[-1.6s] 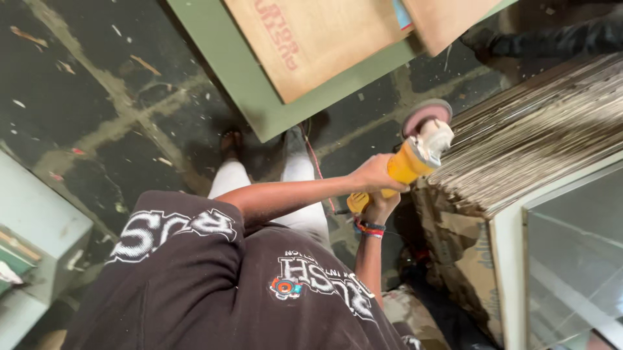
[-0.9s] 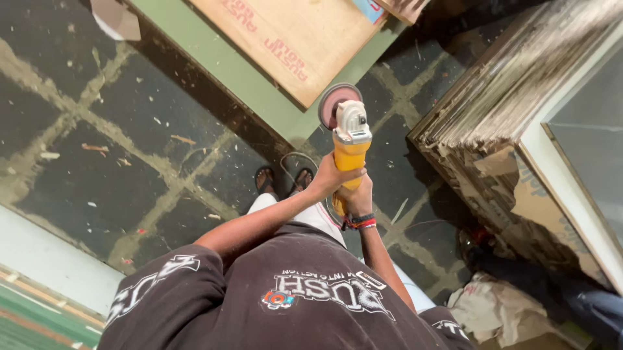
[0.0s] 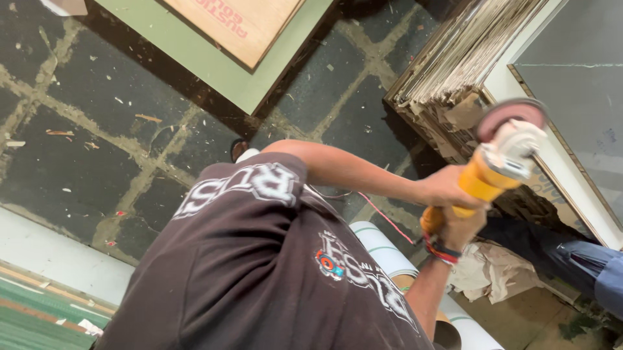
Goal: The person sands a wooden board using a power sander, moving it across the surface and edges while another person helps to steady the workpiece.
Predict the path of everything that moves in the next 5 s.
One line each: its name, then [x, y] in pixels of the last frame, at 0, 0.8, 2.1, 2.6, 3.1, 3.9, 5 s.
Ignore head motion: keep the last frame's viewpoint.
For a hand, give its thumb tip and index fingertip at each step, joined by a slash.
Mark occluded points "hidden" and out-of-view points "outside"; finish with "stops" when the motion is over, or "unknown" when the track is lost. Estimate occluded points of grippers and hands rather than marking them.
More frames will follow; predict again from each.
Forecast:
yellow power sander: [490, 172] [418, 108] outside outside outside outside outside
left hand: [483, 207]/[487, 183] [434, 135]/[432, 119] outside outside outside outside outside
right hand: [446, 194]/[463, 187] [406, 141]/[417, 120] outside outside outside outside outside

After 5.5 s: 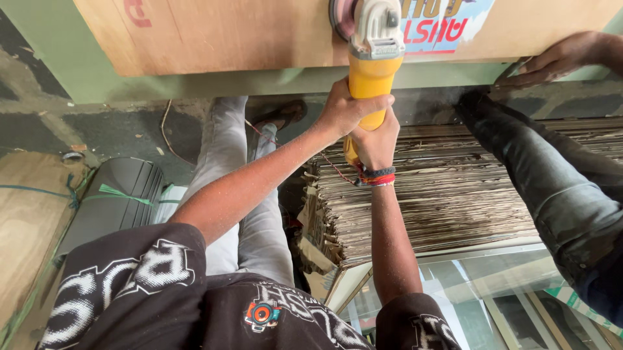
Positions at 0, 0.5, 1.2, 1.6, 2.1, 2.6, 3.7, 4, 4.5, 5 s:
yellow power sander: [374, 62] [367, 83] [376, 39] [377, 33] [376, 32] [370, 59] [366, 85] [363, 67] [358, 54] [351, 94]
left hand: [384, 112]/[380, 99] [384, 106]/[381, 91] [384, 101]/[382, 86] [382, 97]/[379, 83] [387, 81]/[383, 67] [385, 95]/[382, 80] [380, 107]/[378, 92] [379, 95]/[377, 83] [379, 72]/[376, 60] [366, 118]/[364, 106]
right hand: [344, 125]/[360, 112] [345, 121]/[360, 105] [346, 112]/[361, 99] [346, 109]/[362, 97] [349, 96]/[365, 83] [346, 113]/[363, 97] [344, 124]/[359, 106] [342, 112]/[357, 95] [340, 93]/[356, 77] [330, 137]/[346, 120]

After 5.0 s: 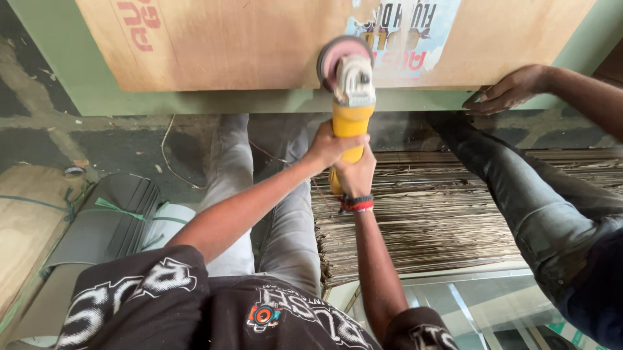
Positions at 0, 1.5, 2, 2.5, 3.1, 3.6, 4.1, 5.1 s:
yellow power sander: [351, 110] [340, 105] [324, 126] [341, 115] [341, 89] [331, 110] [325, 119] [332, 113]
left hand: [366, 132]/[364, 121] [354, 144]/[351, 135] [343, 150]/[342, 141] [355, 141]/[353, 128] [353, 124]/[351, 112] [348, 127]/[346, 118] stops
right hand: [332, 149]/[347, 134] [325, 156]/[338, 144] [316, 163]/[333, 145] [325, 149]/[341, 137] [327, 136]/[341, 121] [322, 146]/[336, 131] stops

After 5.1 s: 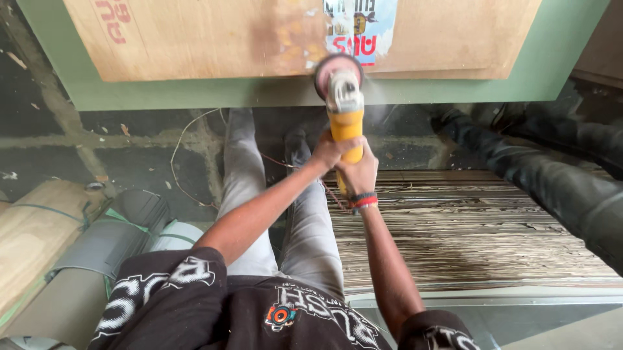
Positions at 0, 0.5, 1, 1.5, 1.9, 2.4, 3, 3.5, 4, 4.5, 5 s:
yellow power sander: [345, 116] [344, 80] [350, 60] [356, 47] [358, 35] [364, 57] [360, 88] [358, 94] [361, 82] [358, 68] [356, 46]
left hand: [358, 131]/[356, 123] [360, 116]/[356, 112] [365, 110]/[364, 106] [370, 89]/[370, 83] [370, 94]/[367, 88] [372, 109]/[371, 100] [374, 105]/[372, 97] [373, 108]/[371, 98] [374, 100]/[371, 93] [372, 105]/[368, 97] [370, 99]/[368, 91]
right hand: [331, 148]/[348, 133] [333, 131]/[348, 118] [339, 120]/[351, 109] [340, 102]/[352, 92] [345, 97]/[357, 86] [346, 116]/[359, 106] [347, 119]/[359, 108] [344, 124]/[359, 111] [344, 117]/[358, 107] [344, 122]/[355, 112] [341, 116]/[353, 109]

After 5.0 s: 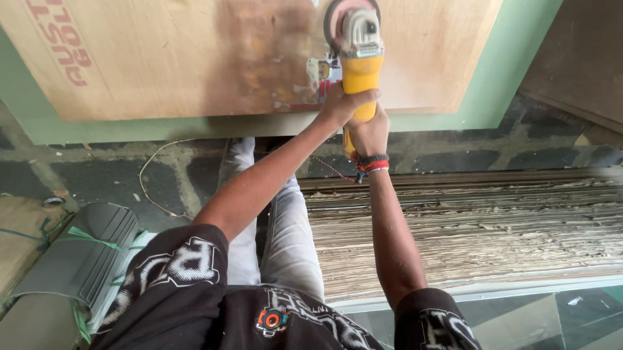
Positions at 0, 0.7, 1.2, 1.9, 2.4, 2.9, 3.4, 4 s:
yellow power sander: [361, 62] [367, 63] [365, 77] [353, 113] [359, 93] [350, 75] [344, 59] [333, 99]
left hand: [373, 112]/[369, 104] [378, 100]/[373, 94] [373, 123]/[370, 115] [368, 125]/[366, 117] [370, 120]/[368, 113] [362, 110]/[360, 101] [354, 105]/[353, 100] [350, 120]/[348, 113]
right hand: [347, 128]/[356, 121] [350, 117]/[359, 110] [346, 132]/[357, 123] [340, 143]/[351, 132] [344, 132]/[355, 118] [339, 120]/[348, 109] [329, 116]/[340, 108] [327, 137]/[338, 123]

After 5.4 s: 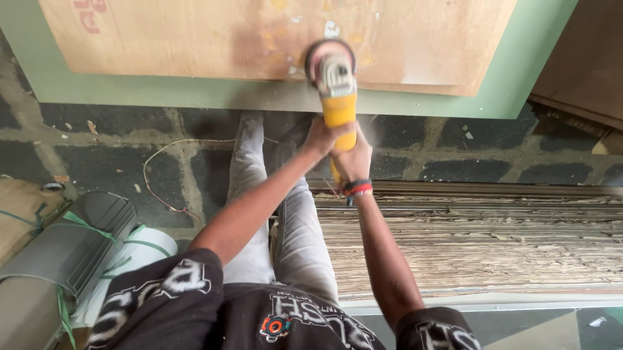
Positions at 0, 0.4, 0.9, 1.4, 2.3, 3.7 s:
yellow power sander: [338, 100] [336, 103] [351, 95] [345, 112] [320, 105] [335, 118]
left hand: [353, 117]/[350, 111] [349, 124]/[348, 120] [361, 133]/[360, 127] [360, 133]/[359, 126] [337, 121]/[335, 114] [349, 139]/[348, 127]
right hand: [329, 135]/[342, 116] [328, 139]/[340, 124] [336, 146]/[347, 137] [334, 145]/[347, 136] [313, 139]/[326, 124] [330, 155]/[341, 141]

